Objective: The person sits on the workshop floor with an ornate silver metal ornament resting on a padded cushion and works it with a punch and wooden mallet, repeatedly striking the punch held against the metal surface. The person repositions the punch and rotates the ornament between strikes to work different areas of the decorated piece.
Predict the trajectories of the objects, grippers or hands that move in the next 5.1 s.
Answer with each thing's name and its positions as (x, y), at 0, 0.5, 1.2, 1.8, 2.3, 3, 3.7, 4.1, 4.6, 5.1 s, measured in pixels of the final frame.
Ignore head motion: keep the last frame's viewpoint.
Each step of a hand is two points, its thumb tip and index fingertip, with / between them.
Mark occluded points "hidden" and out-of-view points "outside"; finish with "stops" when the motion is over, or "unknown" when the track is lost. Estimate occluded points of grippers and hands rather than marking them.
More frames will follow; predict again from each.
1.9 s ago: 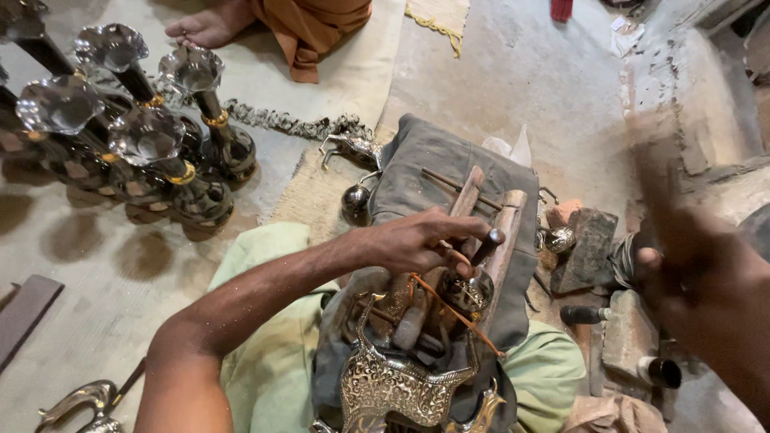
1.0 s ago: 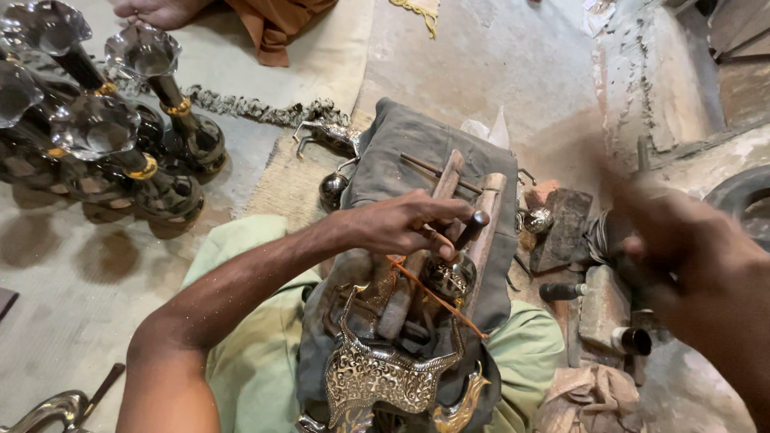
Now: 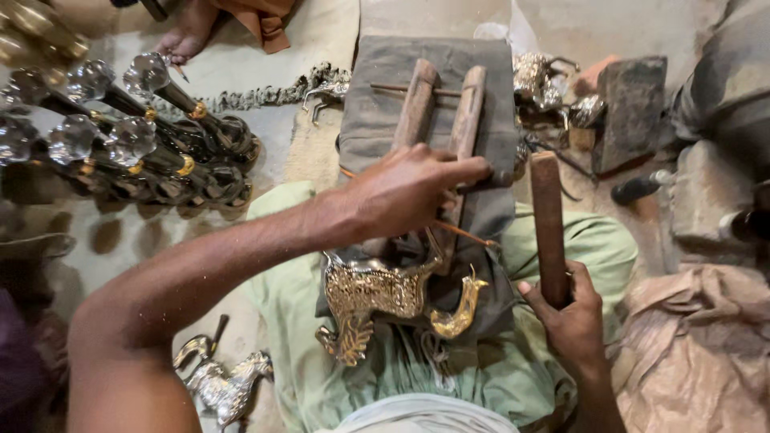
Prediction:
wooden mallet stick: (549, 229) (576, 218) (579, 217) (559, 219) (599, 224) (569, 221) (573, 215) (554, 206) (640, 181) (521, 167)
dark metal punch: (484, 182) (478, 181) (474, 176) (472, 181) (470, 181) (465, 181) (461, 179) (447, 174) (440, 171) (419, 163)
left hand: (440, 202)/(484, 175) (433, 205)/(476, 173) (428, 190)/(480, 167) (436, 197)/(483, 169) (428, 196)/(477, 166) (412, 209)/(469, 170) (418, 217)/(467, 167) (407, 187)/(460, 160) (402, 182)/(453, 155) (390, 174)/(430, 154)
right hand: (523, 286)/(547, 269) (548, 267)/(579, 249) (562, 264)/(602, 240) (564, 265)/(604, 239) (562, 261)/(600, 241) (561, 252)/(594, 236) (579, 254)/(616, 230) (584, 248)/(626, 201) (582, 228)/(622, 163) (588, 206)/(593, 137)

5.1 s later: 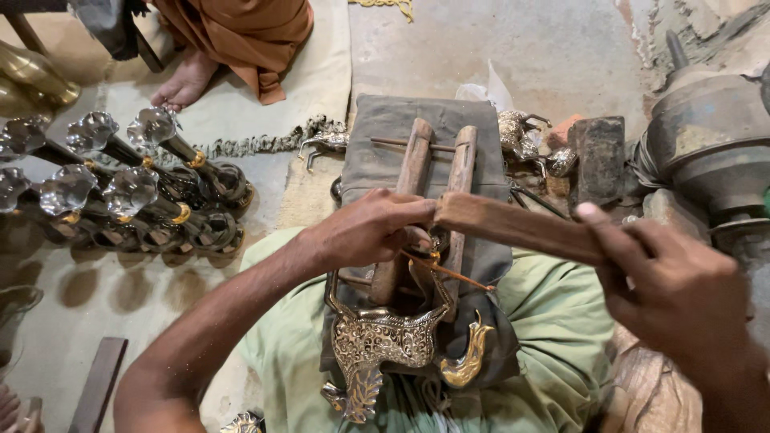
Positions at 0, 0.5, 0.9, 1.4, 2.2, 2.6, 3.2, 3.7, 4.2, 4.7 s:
wooden mallet stick: (529, 230) (583, 202) (563, 201) (513, 193) (490, 153) (466, 152) (418, 119) (435, 146) (415, 134) (380, 126)
dark metal punch: (434, 226) (433, 222) (423, 215) (402, 214) (401, 205) (395, 204) (388, 201) (386, 200) (382, 197) (374, 197)
left hand: (404, 236)/(446, 219) (400, 230)/(436, 212) (415, 232)/(423, 209) (406, 227)/(419, 203) (388, 218)/(412, 199) (390, 216)/(406, 196) (390, 216)/(399, 190) (388, 213)/(394, 171) (392, 210)/(394, 172) (391, 210)/(390, 180)
right hand: (594, 267)/(597, 207) (595, 239)/(593, 179) (599, 232)/(585, 167) (614, 217)/(576, 147) (595, 182)/(554, 118) (566, 157)/(543, 112) (527, 147)/(505, 102) (525, 133)/(505, 105) (490, 125)/(480, 88) (473, 121)/(460, 90)

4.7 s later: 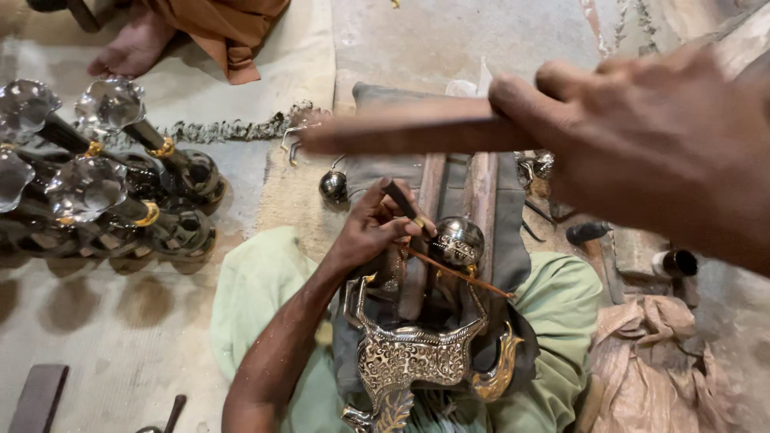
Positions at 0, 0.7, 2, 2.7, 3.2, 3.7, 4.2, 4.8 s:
wooden mallet stick: (433, 127) (591, 201) (595, 265) (587, 253) (628, 268) (678, 259) (696, 259) (569, 246)
dark metal punch: (403, 203) (486, 239) (509, 251) (502, 254) (505, 254) (508, 253) (509, 251) (489, 250)
left hand: (422, 218)/(422, 184) (471, 260)/(501, 229) (477, 268)/(520, 233) (471, 268)/(512, 237) (472, 269)/(516, 236) (478, 268)/(517, 239) (472, 269)/(519, 239) (467, 267)/(516, 232)
right hand: (550, 132)/(529, 96) (582, 257)/(622, 240) (598, 295)/(628, 270) (601, 284)/(620, 273) (608, 283)/(627, 280) (607, 275)/(630, 273) (615, 265)/(632, 259) (614, 258)/(635, 254)

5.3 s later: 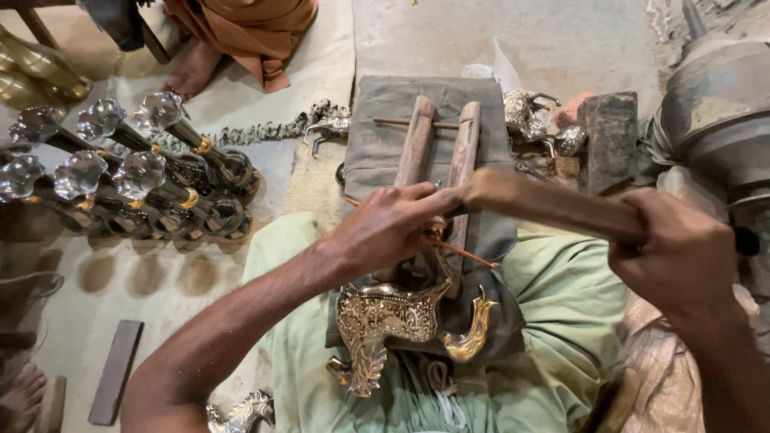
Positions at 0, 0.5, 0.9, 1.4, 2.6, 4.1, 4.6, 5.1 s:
wooden mallet stick: (559, 208) (567, 202) (535, 199) (549, 169) (586, 126) (529, 136) (502, 133) (501, 121)
dark metal punch: (450, 210) (459, 204) (438, 206) (449, 200) (436, 193) (407, 186) stops
left hand: (431, 232)/(467, 192) (428, 230)/(463, 191) (408, 222)/(463, 187) (404, 221)/(459, 184) (424, 215)/(441, 173) (398, 197)/(417, 162) stops
right hand: (609, 227)/(624, 209) (601, 224)/(612, 207) (591, 212)/(602, 184) (577, 195)/(581, 151) (608, 171)/(631, 117) (632, 129)/(615, 87) (606, 120)/(567, 89) (617, 122)/(585, 93)

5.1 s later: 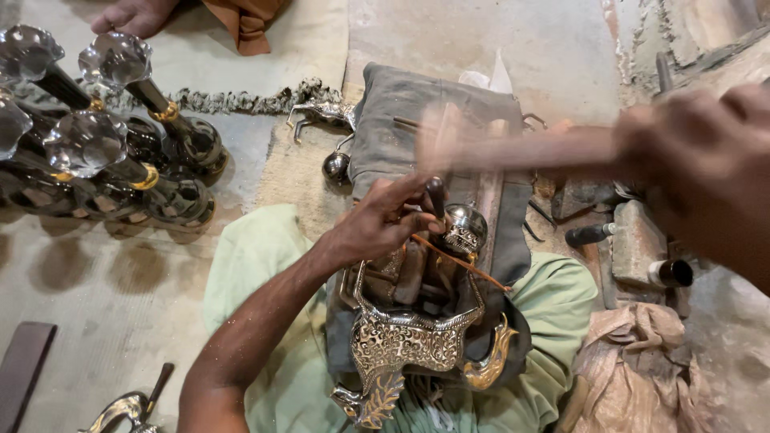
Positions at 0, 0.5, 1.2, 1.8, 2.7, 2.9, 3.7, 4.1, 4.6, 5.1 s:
wooden mallet stick: (541, 152) (530, 156) (507, 164) (486, 141) (473, 142) (486, 132) (434, 135) (519, 202) (542, 327) (500, 399)
dark metal punch: (437, 200) (430, 202) (422, 207) (413, 198) (409, 200) (407, 196) (397, 198) (322, 175) (272, 220) (278, 224)
left hand: (429, 214)/(450, 184) (430, 212)/(446, 178) (429, 213)/(438, 183) (426, 211)/(431, 183) (427, 208)/(430, 171) (423, 205)/(424, 161) (427, 209)/(419, 182) (350, 184)/(324, 146) (293, 236)/(272, 208) (297, 243)/(284, 213)
right hand: (663, 177)/(636, 143) (638, 165)/(624, 117) (617, 164)/(598, 118) (593, 155)/(570, 117) (582, 129)/(556, 99) (597, 118)/(575, 108) (558, 128)/(526, 99) (569, 251)/(579, 209) (507, 334)/(531, 331) (494, 352)/(504, 314)

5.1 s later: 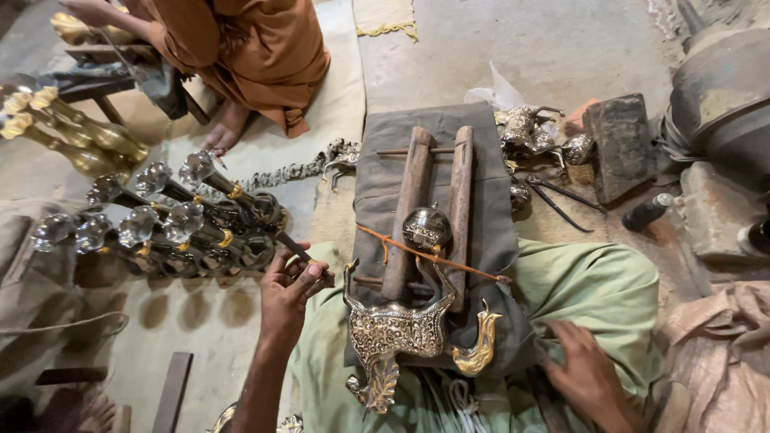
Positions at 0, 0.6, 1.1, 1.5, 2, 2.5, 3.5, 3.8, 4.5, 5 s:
wooden mallet stick: (551, 403) hidden hidden hidden hidden hidden hidden (517, 341) (555, 296) (590, 225)
dark metal punch: (301, 254) (308, 238) (309, 291) (280, 246) (322, 122) (385, 225) (460, 178) (472, 189) (486, 197) (486, 196)
ornate silver horse ornament on a ball: (398, 328) (398, 328) (389, 330) (367, 333) (387, 233) (381, 325) (397, 294) (391, 301) stops
wooden two-bar clamp with orange cord: (434, 214) (434, 214) (434, 214) (430, 215) (434, 201) (428, 218) (429, 200) (434, 195) stops
left hand: (314, 265)/(307, 245) (320, 257)/(317, 239) (334, 292)/(328, 295) (314, 258)/(304, 260) (363, 135)/(339, 152) (417, 266)/(411, 243) (448, 210)/(455, 183) (451, 217)/(466, 183) (453, 221)/(488, 180) (449, 219)/(488, 179)
right hand: (540, 353)/(541, 310) (484, 371)/(489, 358) (405, 349)/(344, 319) (394, 350)/(353, 281) (378, 271)/(399, 171) (355, 355)/(381, 291) (385, 354)/(404, 291) (483, 329)/(497, 314) (559, 313)/(562, 313) (589, 286)/(606, 272)

